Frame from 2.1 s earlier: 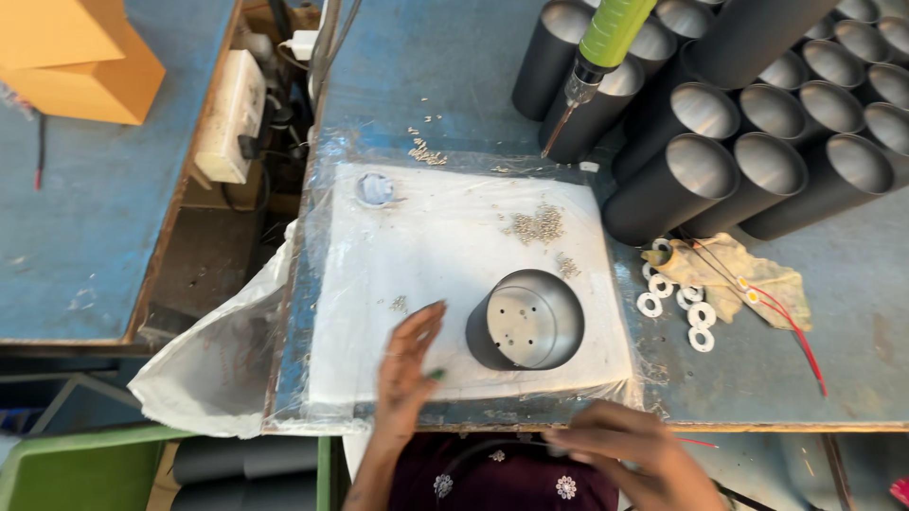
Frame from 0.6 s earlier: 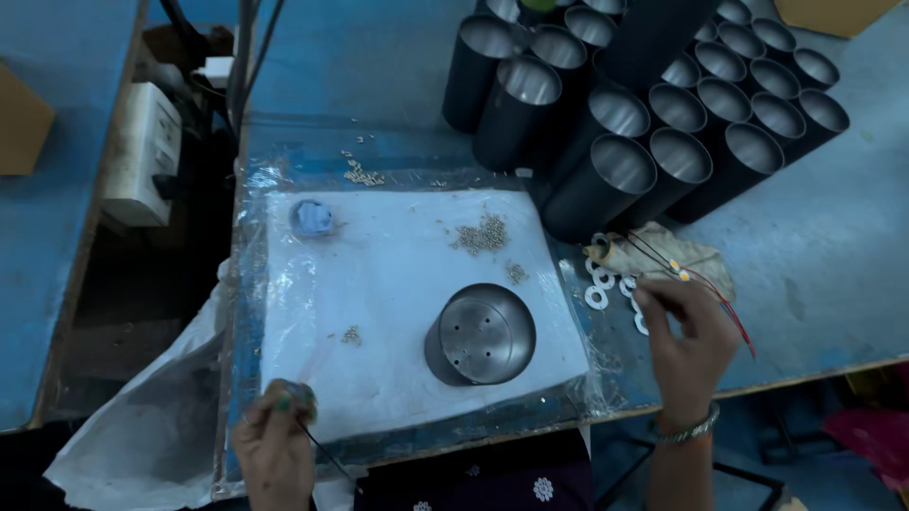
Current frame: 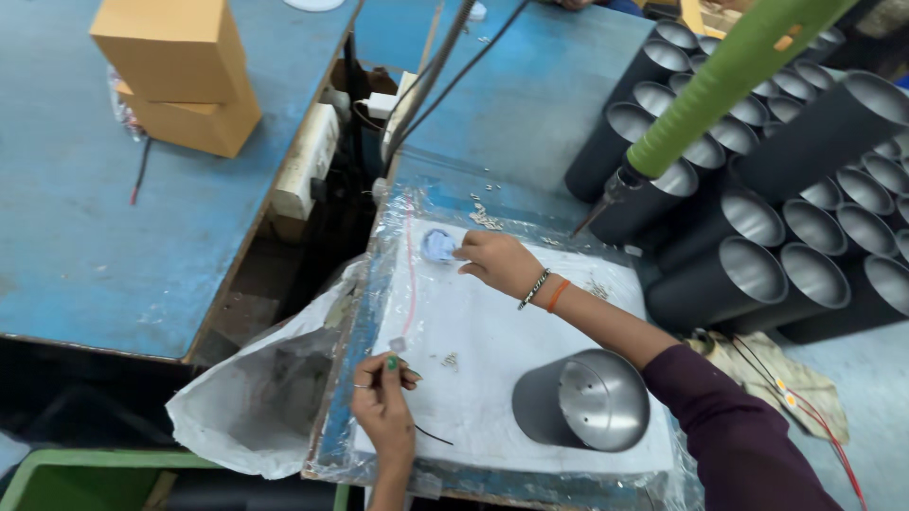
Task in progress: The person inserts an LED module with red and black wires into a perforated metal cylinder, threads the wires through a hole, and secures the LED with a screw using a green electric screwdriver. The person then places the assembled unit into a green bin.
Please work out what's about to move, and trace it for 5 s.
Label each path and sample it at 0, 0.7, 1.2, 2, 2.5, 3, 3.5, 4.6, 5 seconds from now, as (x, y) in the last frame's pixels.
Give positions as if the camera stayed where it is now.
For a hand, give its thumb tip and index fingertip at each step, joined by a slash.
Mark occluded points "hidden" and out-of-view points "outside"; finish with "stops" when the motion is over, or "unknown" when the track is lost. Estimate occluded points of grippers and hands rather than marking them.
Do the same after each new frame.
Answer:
LED module with red and black wires: (398, 345) (422, 353) (422, 349) (420, 347) (419, 346) (419, 345) (404, 337) (514, 348) (515, 352)
small translucent paste applicator: (453, 253) (460, 254) (454, 252) (455, 254) (456, 253) (459, 250) (469, 257) (528, 361) (535, 374)
left hand: (392, 361)/(397, 358) (416, 370)/(419, 365) (415, 365)/(421, 362) (413, 362)/(419, 359) (412, 363)/(418, 359) (411, 360)/(417, 358) (399, 355)/(404, 349) (496, 365)/(509, 362) (497, 371)/(510, 368)
right hand: (460, 272)/(456, 256) (475, 251)/(467, 253) (465, 254)/(460, 255) (470, 259)/(464, 258) (468, 254)/(462, 250) (471, 251)/(467, 245) (484, 254)/(481, 243) (558, 370)/(552, 354) (570, 394)/(554, 380)

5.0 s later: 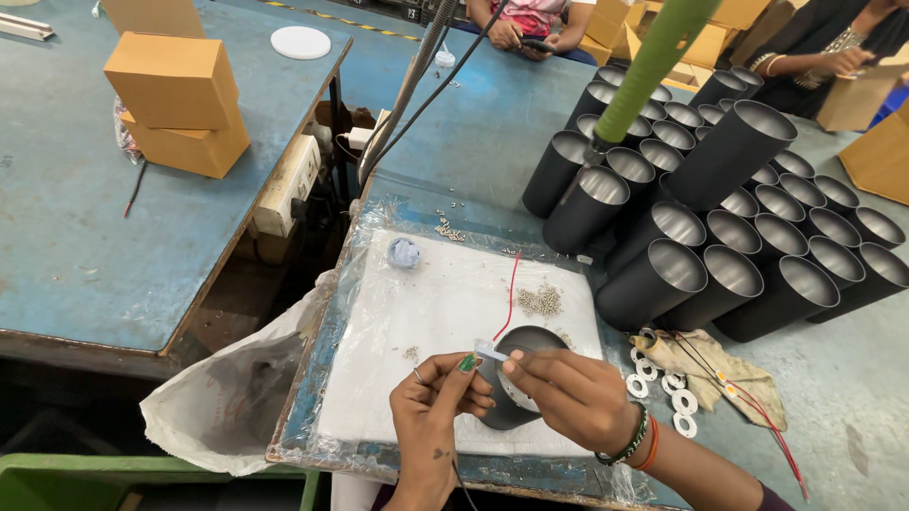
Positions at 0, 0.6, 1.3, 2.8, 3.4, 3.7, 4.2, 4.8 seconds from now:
LED module with red and black wires: (483, 346) (483, 354) (415, 327) (393, 335) (392, 334) (394, 336) stops
small translucent paste applicator: (494, 355) (494, 356) (501, 297) (422, 257) (387, 320) (389, 322) (396, 326) (397, 323)
left hand: (466, 363)/(479, 362) (463, 367)/(475, 366) (404, 344)/(414, 340) (386, 352)/(392, 345) (381, 348)/(390, 343) (382, 347)/(393, 341) (381, 348)/(393, 342) (386, 350)/(399, 345)
right hand: (527, 375)/(511, 360) (522, 385)/(508, 368) (523, 307)/(518, 300) (439, 256)/(433, 250) (414, 312)/(405, 309) (412, 313)/(406, 313) (433, 323)/(417, 324) (427, 316)/(417, 319)

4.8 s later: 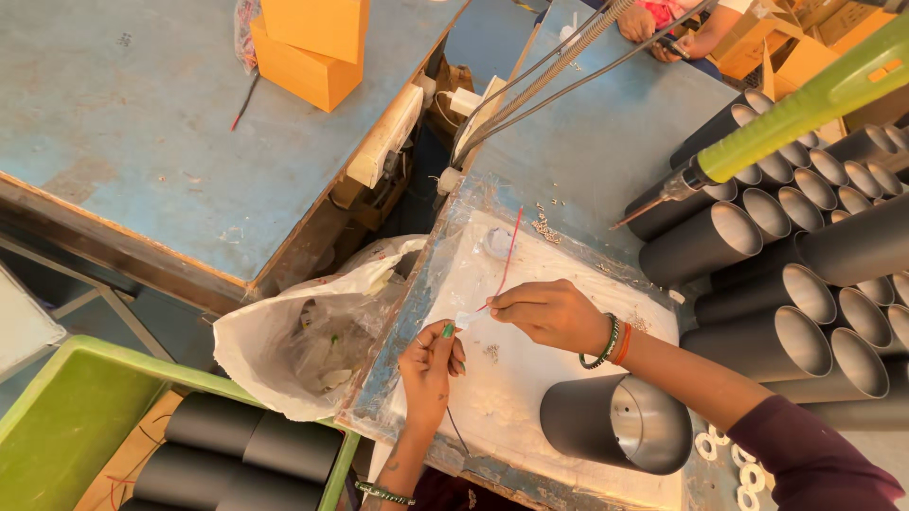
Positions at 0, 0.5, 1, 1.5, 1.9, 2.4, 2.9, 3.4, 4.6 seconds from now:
LED module with red and black wires: (464, 319) (466, 321) (465, 321) (466, 320) (469, 323) (469, 323) (469, 319) (461, 316) (403, 316)
small translucent paste applicator: (480, 314) (483, 312) (481, 314) (482, 313) (481, 315) (494, 289) (516, 248) (517, 264) (517, 264)
left hand: (449, 332)/(461, 330) (452, 332)/(464, 329) (452, 330)/(464, 330) (453, 331)/(466, 330) (456, 334)/(468, 332) (456, 334)/(467, 332) (459, 330)/(465, 327) (452, 326)/(458, 321) (394, 330)/(397, 329)
right hand: (508, 313)/(498, 314) (501, 313)/(501, 312) (504, 316)/(501, 316) (503, 317)/(503, 317) (503, 316)/(502, 317) (522, 293)/(513, 292) (527, 243)/(519, 247) (562, 267)/(563, 248) (664, 474)/(655, 478)

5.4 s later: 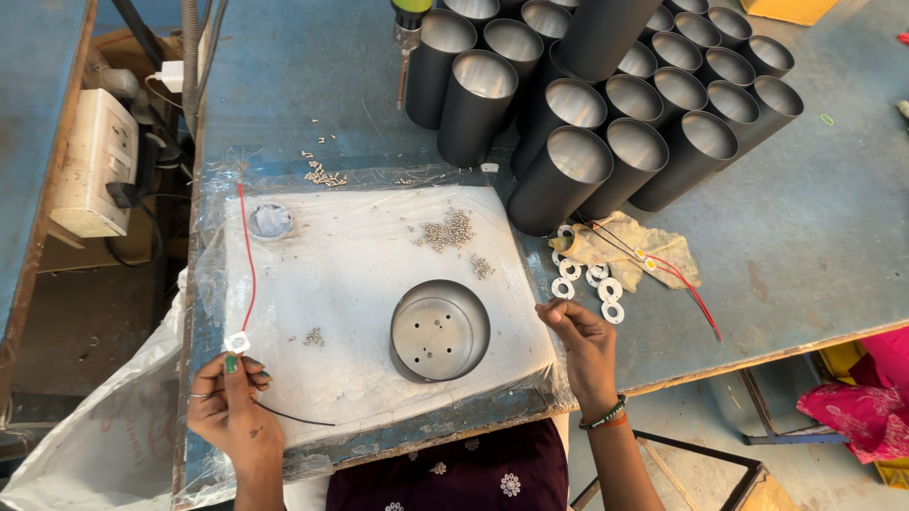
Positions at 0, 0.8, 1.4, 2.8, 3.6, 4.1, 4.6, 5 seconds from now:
black perforated metal cylinder: (439, 332) (439, 332) (439, 332) (439, 332) (440, 334) (442, 346) (444, 355) (446, 355)
right hand: (553, 313)/(548, 311) (515, 350)/(527, 329) (452, 388)/(461, 389) (540, 329)/(557, 324) (439, 401)/(461, 290) (406, 396)/(466, 329) (420, 418)/(447, 349) (431, 418)/(460, 326)

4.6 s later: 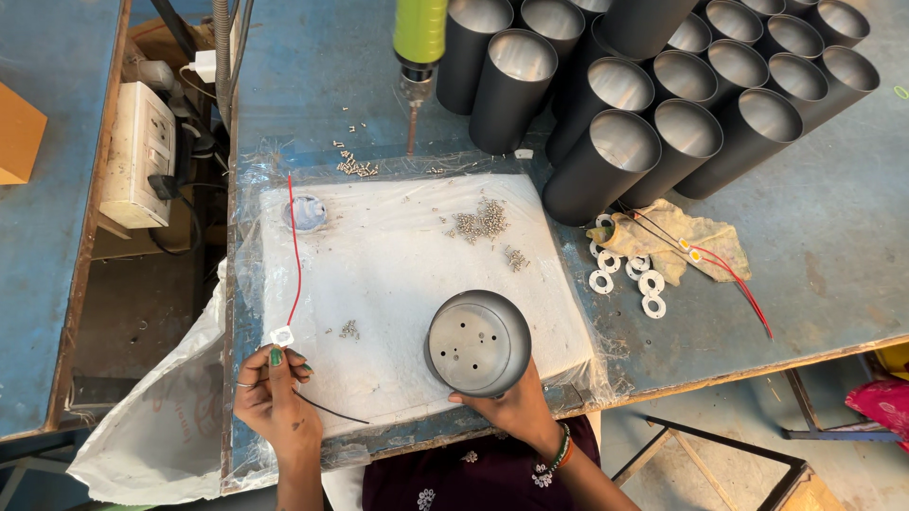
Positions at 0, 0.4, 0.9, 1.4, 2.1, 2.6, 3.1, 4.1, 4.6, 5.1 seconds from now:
LED module with red and black wires: (283, 336) (284, 336) (286, 335) (285, 333) (406, 350) (458, 374) (475, 317) (485, 385) stops
left hand: (280, 355)/(280, 348) (281, 357)/(282, 349) (283, 355)/(283, 349) (282, 354)/(282, 346) (380, 367)/(384, 359) (433, 401)/(441, 378) (335, 360)/(355, 325) (435, 325)/(445, 315) (442, 324)/(447, 316) (450, 331)/(451, 321)
right hand: (452, 404)/(479, 337) (464, 405)/(493, 314) (466, 406)/(513, 297) (447, 395)/(505, 316) (536, 354)/(536, 344) (545, 338)/(526, 323) (611, 289)/(603, 279) (498, 329)/(493, 312) stops

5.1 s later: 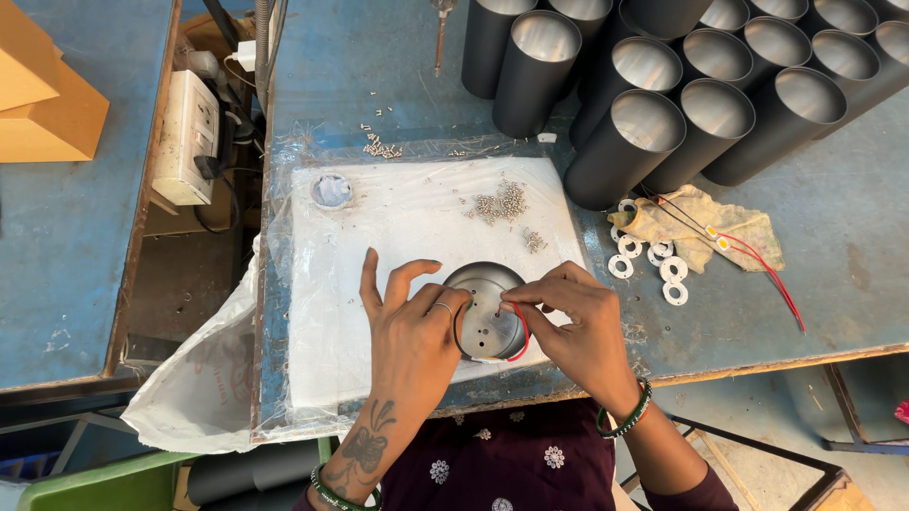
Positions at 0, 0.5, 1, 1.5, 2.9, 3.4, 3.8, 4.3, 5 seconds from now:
LED module with red and black wires: (493, 361) (509, 364) (488, 339) (497, 349) (489, 287) (496, 291) (495, 293) (475, 301) (474, 300)
left hand: (467, 308)/(468, 298) (457, 323)/(461, 320) (465, 325)/(464, 304) (450, 339)/(456, 333) (452, 315)/(454, 308) (460, 312)/(468, 307) (455, 318)/(452, 324) (447, 330)/(449, 319) (443, 313)/(450, 305)
right hand: (510, 307)/(505, 292) (497, 312)/(501, 299) (513, 306)/(509, 302) (519, 363)/(489, 299) (493, 310)/(477, 272) (505, 315)/(488, 283) (501, 315)/(487, 283) (481, 323)/(463, 290) (502, 307)/(502, 297)

